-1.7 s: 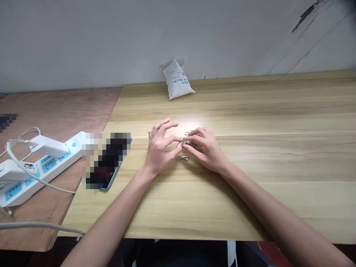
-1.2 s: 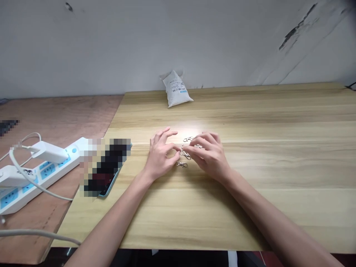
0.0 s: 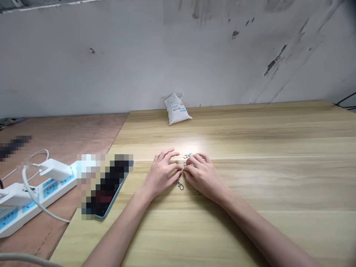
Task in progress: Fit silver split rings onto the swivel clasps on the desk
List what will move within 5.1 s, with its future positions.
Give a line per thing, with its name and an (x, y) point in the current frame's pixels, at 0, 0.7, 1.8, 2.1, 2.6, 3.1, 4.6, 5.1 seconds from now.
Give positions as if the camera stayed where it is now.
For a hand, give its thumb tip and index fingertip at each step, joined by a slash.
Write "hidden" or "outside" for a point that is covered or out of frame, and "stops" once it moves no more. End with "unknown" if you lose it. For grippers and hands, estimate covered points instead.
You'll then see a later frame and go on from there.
left hand: (180, 170)/(181, 171) (180, 167)/(183, 171) (180, 167)/(184, 167) (182, 170)/(185, 171) (179, 162)/(180, 168) (180, 165)/(181, 170) (180, 169)/(184, 170) (179, 170)/(185, 169)
right hand: (185, 169)/(185, 173) (187, 170)/(186, 172) (189, 166)/(186, 168) (189, 167)/(187, 169) (185, 168)/(179, 166) (182, 172)/(184, 171) (186, 169)/(186, 174) (186, 169)/(185, 175)

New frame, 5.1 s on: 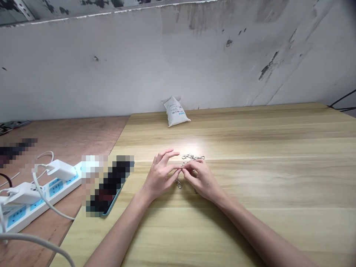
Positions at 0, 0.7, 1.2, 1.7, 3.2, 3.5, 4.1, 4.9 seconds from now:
silver swivel clasp: (182, 168) (182, 167) (181, 168) (179, 161) (182, 166) stops
left hand: (178, 169)/(183, 169) (178, 168)/(181, 172) (175, 167)/(178, 168) (173, 163)/(175, 164) (177, 168)/(179, 170) (177, 168)/(180, 170) (177, 166)/(180, 170) (169, 163)/(171, 165)
right hand: (184, 169)/(184, 174) (183, 169)/(183, 174) (184, 171)/(182, 173) (189, 170)/(185, 169) (186, 170)/(178, 171) (188, 167)/(182, 162) (181, 170)/(179, 175) (185, 171)/(182, 172)

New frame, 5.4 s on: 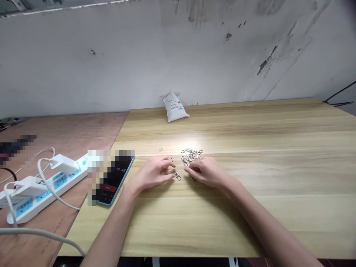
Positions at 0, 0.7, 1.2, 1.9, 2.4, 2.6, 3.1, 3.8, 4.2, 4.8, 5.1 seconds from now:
silver swivel clasp: (177, 176) (180, 168) (181, 165) (181, 166) (178, 168) (179, 169) (181, 167) (181, 162) stops
left hand: (174, 174)/(176, 170) (179, 168)/(180, 171) (179, 166)/(180, 168) (180, 166)/(182, 166) (177, 167)/(177, 169) (177, 171)/(177, 172) (182, 171)/(177, 171) (179, 163)/(181, 164) (177, 161)/(180, 161) stops
right hand: (187, 168)/(198, 177) (183, 168)/(182, 171) (183, 163)/(185, 171) (182, 163)/(185, 175) (180, 165)/(181, 175) (180, 167)/(181, 176) (183, 168)/(178, 168) (184, 162)/(181, 160) (183, 162)/(180, 155) (186, 163)/(186, 168) (184, 165)/(182, 170)

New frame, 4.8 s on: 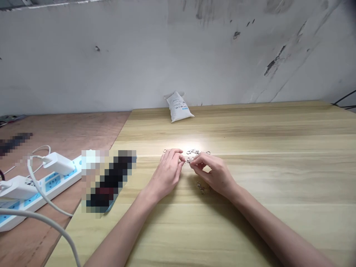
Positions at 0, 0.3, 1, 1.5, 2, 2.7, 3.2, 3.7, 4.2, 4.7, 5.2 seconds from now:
silver swivel clasp: (189, 161) (186, 162) (188, 162) (188, 161) (187, 162) (190, 176) stops
left hand: (182, 162)/(185, 164) (180, 162)/(183, 163) (182, 163)/(186, 163) (182, 162)/(185, 162) (180, 160)/(183, 160) (174, 163)/(178, 162) (177, 160)/(180, 159) (182, 166)/(184, 163) (186, 164)/(186, 165) (185, 161)/(186, 164) (186, 160)/(188, 158)
right hand: (193, 164)/(193, 169) (191, 167)/(189, 172) (192, 165)/(192, 169) (192, 163)/(190, 167) (190, 164)/(189, 165) (194, 167)/(196, 171) (191, 162)/(189, 160) stops

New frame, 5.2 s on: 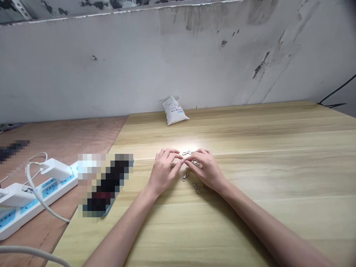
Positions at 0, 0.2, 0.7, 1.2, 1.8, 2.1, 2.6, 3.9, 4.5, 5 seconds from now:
left hand: (183, 161)/(184, 159) (187, 161)/(186, 166) (185, 161)/(186, 162) (184, 160)/(185, 160) (183, 163)/(184, 166) (179, 162)/(180, 164) (181, 163)/(184, 163) (178, 170)/(177, 167) (179, 163)/(179, 161) (183, 162)/(185, 160)
right hand: (186, 161)/(186, 163) (188, 159)/(188, 163) (188, 161)/(182, 162) (189, 161)/(182, 163) (187, 165)/(184, 166) (186, 163)/(185, 164) (184, 165)/(183, 167) (189, 156)/(188, 156) (184, 155)/(184, 157) (185, 163)/(187, 161)

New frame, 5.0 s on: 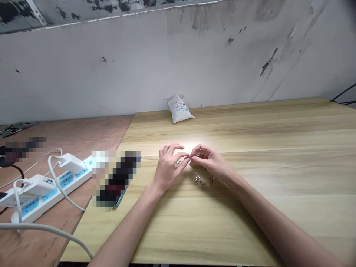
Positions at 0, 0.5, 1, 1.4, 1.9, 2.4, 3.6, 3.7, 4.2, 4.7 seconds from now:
right hand: (191, 158)/(193, 157) (190, 160)/(191, 157) (191, 157)/(186, 150) (190, 159)/(185, 159) (190, 160)/(188, 165) (189, 160)/(186, 162) stops

